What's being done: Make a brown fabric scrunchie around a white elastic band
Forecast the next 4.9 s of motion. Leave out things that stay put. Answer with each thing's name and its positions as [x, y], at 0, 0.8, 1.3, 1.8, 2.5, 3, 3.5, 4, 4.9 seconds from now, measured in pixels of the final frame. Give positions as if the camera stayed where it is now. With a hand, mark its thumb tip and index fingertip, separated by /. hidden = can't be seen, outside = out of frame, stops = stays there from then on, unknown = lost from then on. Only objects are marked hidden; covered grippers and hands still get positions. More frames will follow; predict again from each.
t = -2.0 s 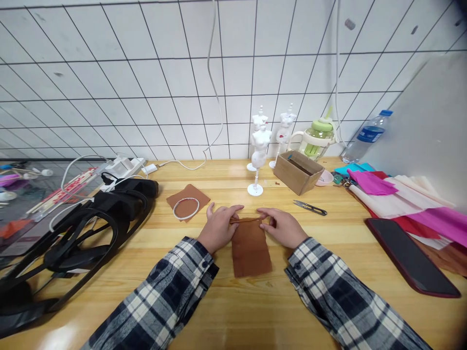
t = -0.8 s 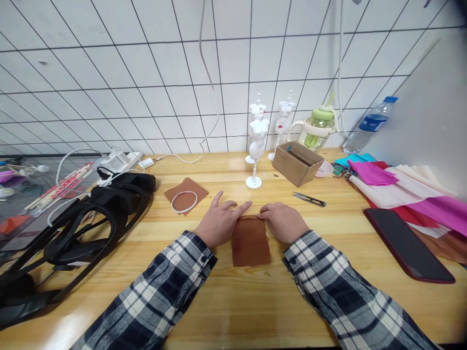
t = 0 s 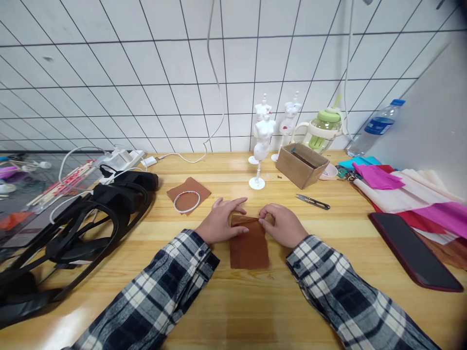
brown fabric piece: [249, 243] [244, 216] [251, 210] stops
left hand: [246, 228]/[246, 199] [227, 205]/[208, 182] [254, 242]/[256, 199] [242, 223]/[252, 198] [243, 220]/[248, 205] [241, 217]/[245, 200] [239, 216]/[244, 198] [250, 223]/[257, 214] [245, 221]/[254, 209]

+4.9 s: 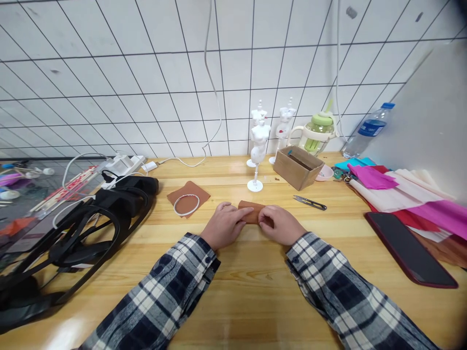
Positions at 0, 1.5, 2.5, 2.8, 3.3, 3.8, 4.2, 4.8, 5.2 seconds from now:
brown fabric piece: [250, 212] [250, 243] [250, 241] [250, 240] [250, 242] [252, 242] [254, 242] [250, 239] [243, 248]
left hand: [244, 223]/[253, 211] [240, 223]/[246, 217] [234, 224]/[241, 230] [237, 222]/[243, 209] [251, 232]/[255, 208] [254, 240]/[259, 206] [244, 237]/[260, 207] [244, 221]/[249, 206] [249, 227]/[252, 216]
right hand: [262, 225]/[260, 223] [258, 226]/[254, 218] [270, 228]/[259, 230] [270, 215]/[260, 208] [258, 217]/[255, 211] [259, 213]/[259, 212] [260, 213]/[257, 214] [263, 221]/[265, 189] [259, 225]/[257, 193]

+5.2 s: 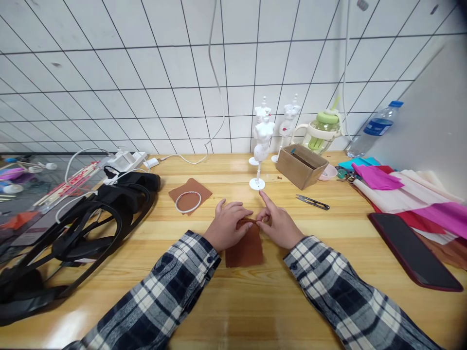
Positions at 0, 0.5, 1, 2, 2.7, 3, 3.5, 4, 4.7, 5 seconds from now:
brown fabric piece: [244, 246] [244, 246] [242, 246] [242, 247] [243, 245] [257, 241] [248, 235] [248, 237] [252, 238] [253, 238]
left hand: [251, 225]/[254, 214] [249, 224]/[251, 223] [247, 222]/[250, 224] [250, 224]/[251, 224] [249, 222]/[250, 221] [247, 224]/[249, 216] [239, 217]/[241, 218] [240, 218]/[242, 219] [236, 218]/[242, 223] [237, 220]/[242, 225]
right hand: [260, 223]/[259, 191] [259, 223]/[253, 198] [257, 227]/[256, 228] [257, 221]/[258, 223] [255, 224]/[251, 217] [263, 218]/[261, 217] [271, 221]/[259, 204] [266, 223]/[261, 219] [270, 221]/[264, 222] [272, 219]/[265, 221]

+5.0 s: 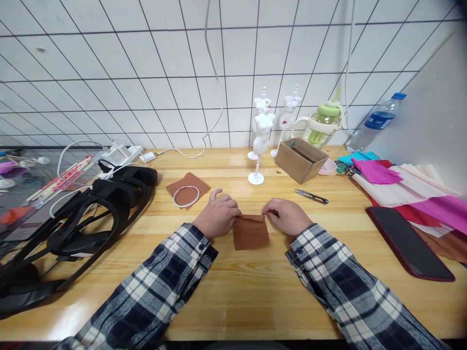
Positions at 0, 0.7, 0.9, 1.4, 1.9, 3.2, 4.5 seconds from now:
brown fabric piece: [251, 232] [255, 230] [256, 231] [254, 226] [282, 173] [248, 207] [250, 205]
left hand: [235, 214]/[241, 219] [239, 214]/[243, 218] [242, 219]/[243, 222] [245, 223]/[245, 222] [225, 194]/[223, 181] [238, 215]/[240, 215] [243, 216]/[244, 219]
right hand: [271, 213]/[264, 215] [266, 212]/[260, 213] [267, 212]/[261, 215] [261, 213]/[257, 212] [282, 191]/[281, 191] [259, 216]/[256, 214] [259, 220]/[258, 220]

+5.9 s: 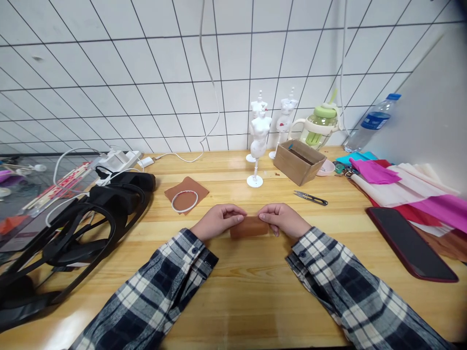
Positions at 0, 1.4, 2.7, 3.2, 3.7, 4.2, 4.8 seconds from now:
brown fabric piece: [250, 227] [249, 224] [249, 224] [247, 220] [249, 220] [252, 215] [248, 217]
thin white ring band: [185, 200] [185, 200] [185, 200] [184, 199] [179, 199] [206, 189] [233, 211]
left hand: [243, 215]/[244, 215] [240, 219]/[241, 219] [236, 213]/[241, 214] [186, 208]/[184, 208] [191, 200]/[189, 202] [216, 201]/[218, 188] [241, 226]/[242, 228]
right hand: [260, 217]/[260, 218] [261, 218]/[257, 217] [270, 211]/[262, 199] [261, 216]/[255, 214] [264, 213]/[256, 211] [258, 212]/[256, 201] [249, 224]/[246, 212]

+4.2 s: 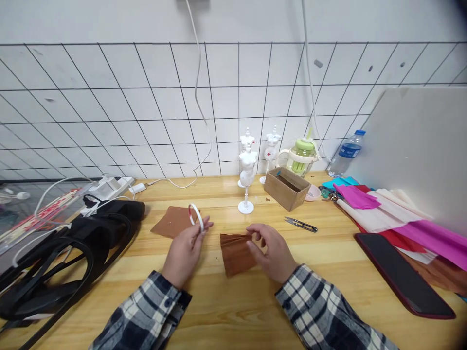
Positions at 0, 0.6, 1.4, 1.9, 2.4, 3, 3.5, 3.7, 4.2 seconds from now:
thin white ring band: [196, 220] [223, 244] [231, 245] [231, 245] [243, 247] [236, 246] [244, 256] [240, 252] [226, 249]
left hand: [207, 232]/[209, 217] [232, 259]/[233, 262] [232, 265]/[243, 262] [223, 268]/[236, 266] [230, 262]/[241, 260] [234, 269]/[242, 259] [241, 288]/[247, 271] [237, 273]/[247, 265] [234, 266]/[244, 261]
right hand: [249, 243]/[247, 231] [239, 258]/[236, 244] [242, 255]/[233, 236] [246, 252]/[234, 235] [254, 237]/[250, 232] [247, 249]/[242, 241] [254, 240]/[247, 233] [254, 240]/[246, 232] [240, 257]/[240, 245]

